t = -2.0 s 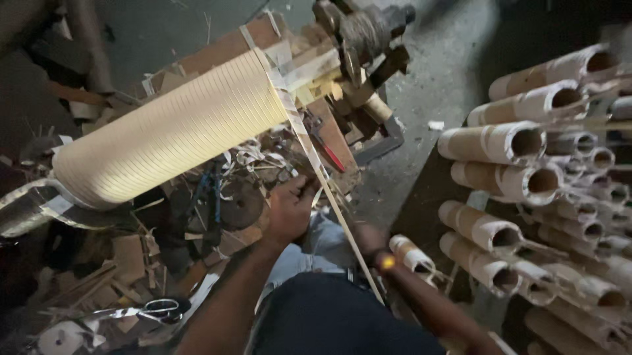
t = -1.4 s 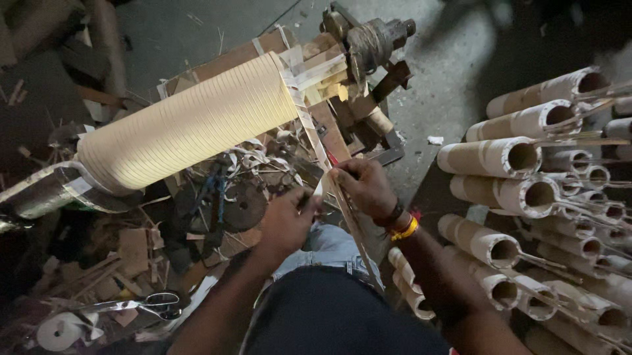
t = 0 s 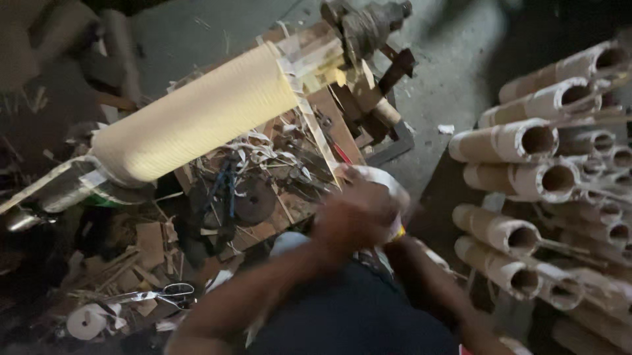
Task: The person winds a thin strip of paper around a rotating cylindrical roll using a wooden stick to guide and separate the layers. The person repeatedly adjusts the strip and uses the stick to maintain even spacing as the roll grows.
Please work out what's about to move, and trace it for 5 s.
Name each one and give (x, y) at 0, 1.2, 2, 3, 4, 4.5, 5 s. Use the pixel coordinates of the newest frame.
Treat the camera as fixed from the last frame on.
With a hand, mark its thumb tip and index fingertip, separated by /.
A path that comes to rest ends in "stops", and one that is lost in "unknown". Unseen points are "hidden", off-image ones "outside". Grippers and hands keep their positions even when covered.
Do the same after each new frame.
white tape strip: (383, 179) (335, 191) (331, 202) (327, 205) (326, 210) (349, 215) (367, 208)
long paper-covered strip: (331, 166) (359, 192) (344, 165) (337, 176) (336, 179) (337, 182) (332, 178)
left hand: (392, 212)/(385, 208) (331, 198)/(327, 210) (324, 228)/(321, 239) (320, 239)/(318, 250) (317, 241)/(309, 254) (356, 243)/(351, 249) (399, 234)/(388, 241)
right hand: (344, 182)/(342, 177) (450, 240)/(440, 239) (355, 168)/(351, 160) (340, 165)/(334, 170) (339, 180)/(336, 171) (346, 188)/(336, 182) (342, 202)/(345, 185)

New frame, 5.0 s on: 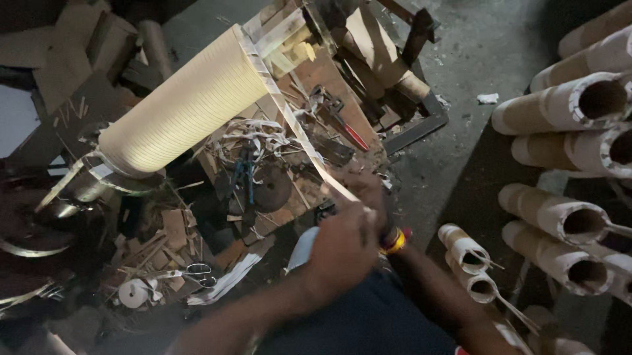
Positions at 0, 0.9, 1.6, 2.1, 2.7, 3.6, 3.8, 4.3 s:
white tape strip: (341, 189) (322, 206) (326, 188) (328, 187) (325, 190) (374, 199) (396, 193) (334, 211)
long paper-covered strip: (316, 161) (332, 179) (335, 174) (339, 170) (330, 175) (333, 173) (340, 171) (343, 186)
left hand: (375, 216)/(366, 224) (328, 175)/(330, 178) (321, 192)/(319, 198) (323, 194)/(321, 200) (320, 199)/(317, 209) (417, 247)/(410, 235) (425, 265)/(395, 251) (337, 191)/(340, 190)
right hand: (331, 186)/(333, 169) (317, 219)/(310, 229) (377, 176)/(375, 171) (347, 174)/(344, 169) (334, 189)/(341, 184) (347, 186)/(347, 178) (356, 175)/(350, 175) (331, 215)/(324, 231)

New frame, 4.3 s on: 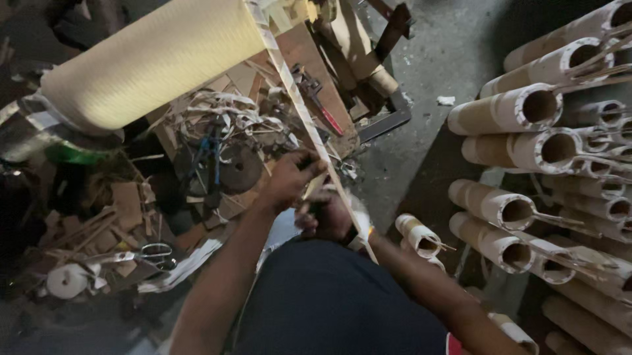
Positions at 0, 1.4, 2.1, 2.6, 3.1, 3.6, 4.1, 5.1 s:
white tape strip: (316, 187) (291, 197) (287, 199) (289, 205) (297, 204) (309, 195) (316, 186) (324, 179)
long paper-covered strip: (326, 163) (305, 166) (306, 172) (307, 165) (313, 161) (319, 153) (318, 156) (328, 158)
left hand: (320, 167)/(322, 167) (289, 184)/(290, 192) (285, 189)/(282, 198) (288, 195)/(282, 207) (292, 196)/(292, 205) (306, 192)/(303, 202) (313, 186)/(307, 195) (322, 182)/(317, 196)
right hand: (311, 192)/(305, 207) (335, 187)/(322, 186) (326, 188)/(319, 186) (332, 195)/(332, 193) (335, 183)/(333, 184) (337, 180)/(340, 173) (332, 176)/(329, 172) (354, 187)/(345, 199)

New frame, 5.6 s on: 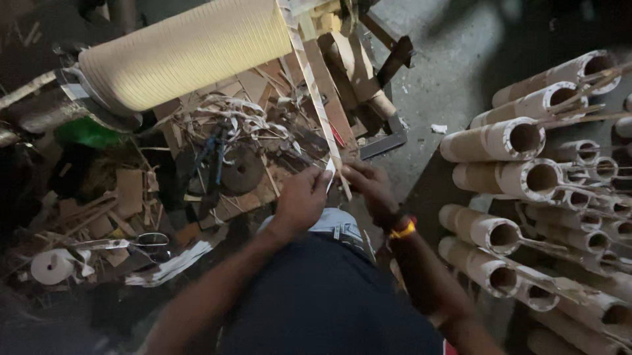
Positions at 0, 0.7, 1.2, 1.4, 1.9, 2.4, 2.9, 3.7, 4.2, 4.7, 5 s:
white tape strip: (330, 173) (355, 179) (362, 179) (363, 179) (370, 176) (387, 192) (344, 202) (337, 186) (348, 181) (364, 234) (343, 225)
long paper-covered strip: (333, 150) (332, 152) (331, 151) (332, 151) (335, 150) (337, 163) (342, 171) (342, 165) (340, 162) (342, 167) (344, 167)
left hand: (328, 172)/(323, 183) (388, 219)/(382, 196) (402, 215)/(386, 207) (405, 217)/(390, 211) (414, 214)/(404, 205) (353, 182)/(339, 192) (338, 185)/(340, 190) (334, 193)/(328, 199) (372, 198)/(368, 206) (344, 185)/(338, 178) (346, 190)/(346, 190)
right hand: (348, 172)/(338, 169) (348, 174)/(343, 171) (347, 171)/(342, 170) (348, 168)/(346, 172) (353, 176)/(351, 175) (348, 179)/(340, 189) (337, 198)/(329, 207) (353, 177)/(346, 183) (350, 191)/(347, 179) (346, 194)/(343, 205) (330, 197)/(325, 207)

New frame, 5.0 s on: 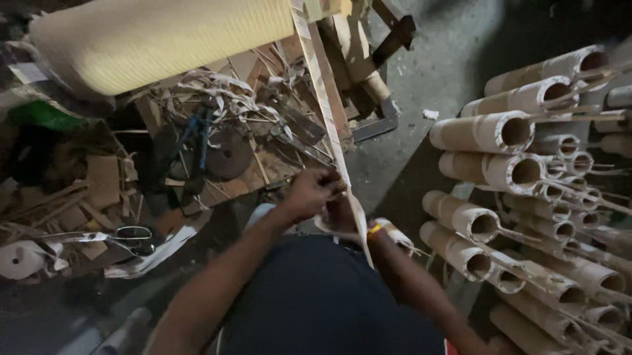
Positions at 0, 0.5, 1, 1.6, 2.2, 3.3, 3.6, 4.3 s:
white tape strip: (336, 222) (340, 183) (333, 188) (323, 183) (331, 190) (313, 177) (323, 171) (323, 167)
long paper-covered strip: (340, 163) (340, 155) (347, 152) (347, 160) (339, 145) (326, 137) (329, 132) (325, 124)
cream wound cylindrical roll: (163, 39) (163, 39) (163, 39) (163, 39) (163, 39) (163, 39) (163, 39) (177, 16)
metal hammer: hidden hidden hidden hidden (278, 142) (102, 105) outside outside
left hand: (341, 186)/(341, 186) (344, 181)/(337, 185) (329, 193)/(327, 188) (283, 167)/(274, 174) (291, 132)/(286, 139) outside outside outside
right hand: (323, 191)/(318, 202) (360, 172)/(352, 180) (353, 165)/(342, 177) (353, 175)/(347, 193) (353, 187)/(346, 201) (338, 170)/(332, 187) (341, 166)/(332, 181) (336, 154)/(327, 168)

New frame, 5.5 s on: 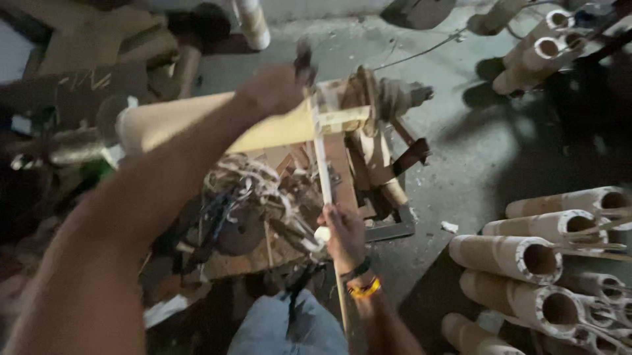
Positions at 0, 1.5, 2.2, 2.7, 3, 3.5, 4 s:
white tape strip: (321, 237) (311, 206) (311, 189) (314, 182) (310, 174) (311, 169) (309, 163)
long paper-covered strip: (327, 197) (333, 228) (336, 226) (342, 237) (342, 228) (340, 229) (346, 225)
metal hammer: (304, 67) (305, 57) (303, 43) (306, 57) (306, 34) (311, 52) (309, 63)
left hand: (305, 68)/(293, 72) (308, 74)/(297, 73) (310, 57)/(299, 64) (308, 72)/(299, 74) (304, 68)/(299, 59) (308, 67)/(302, 72) (310, 71)/(303, 70)
right hand: (329, 208)/(323, 223) (324, 156)/(319, 174) (320, 136)/(315, 149) (322, 127)/(319, 145) (320, 118)/(317, 137) (319, 114)/(314, 134) (319, 101)/(316, 121)

